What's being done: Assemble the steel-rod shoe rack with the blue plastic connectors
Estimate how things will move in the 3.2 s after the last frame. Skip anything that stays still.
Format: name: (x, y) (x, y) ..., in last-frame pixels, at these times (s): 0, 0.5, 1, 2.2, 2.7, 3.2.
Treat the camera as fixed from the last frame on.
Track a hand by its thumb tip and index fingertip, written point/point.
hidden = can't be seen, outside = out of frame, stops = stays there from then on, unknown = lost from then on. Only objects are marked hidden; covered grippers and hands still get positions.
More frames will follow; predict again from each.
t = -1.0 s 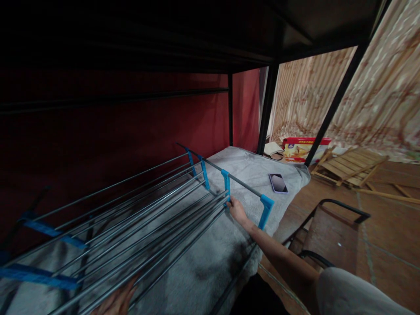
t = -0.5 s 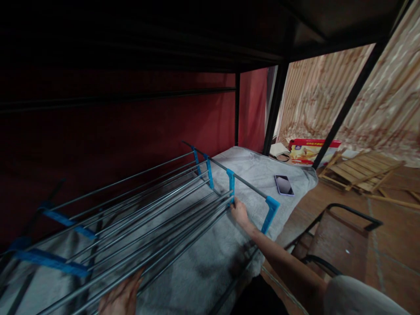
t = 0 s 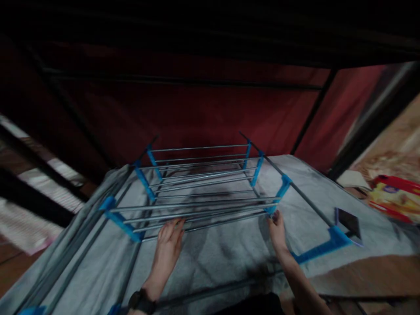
left hand: (180, 233)/(186, 223) (145, 251)/(134, 240) (143, 246)/(141, 241) unknown
right hand: (269, 219)/(272, 210) (220, 234)/(210, 227) (205, 234)/(195, 230) (211, 233)/(200, 230) stops

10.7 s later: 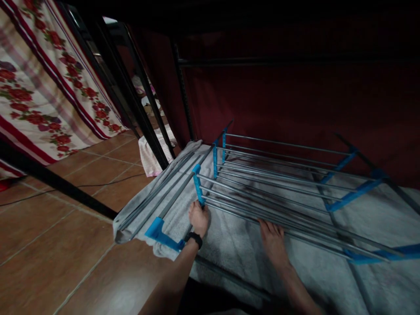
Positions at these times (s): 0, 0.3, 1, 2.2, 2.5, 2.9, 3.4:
right hand: (266, 232)/(258, 221) (264, 231)/(255, 221) (264, 232)/(256, 223) (262, 227)/(254, 219) stops

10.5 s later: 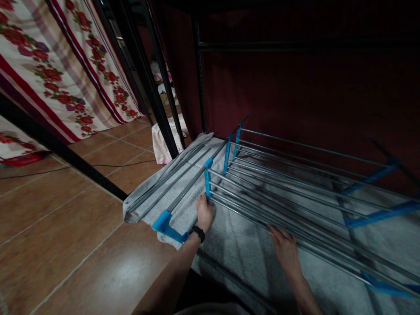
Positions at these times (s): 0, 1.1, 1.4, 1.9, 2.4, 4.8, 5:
right hand: (272, 235)/(267, 228) (272, 235)/(266, 228) (272, 235)/(266, 227) (272, 235)/(266, 227) (272, 235)/(265, 224) (290, 244)/(283, 235) (290, 245)/(283, 235)

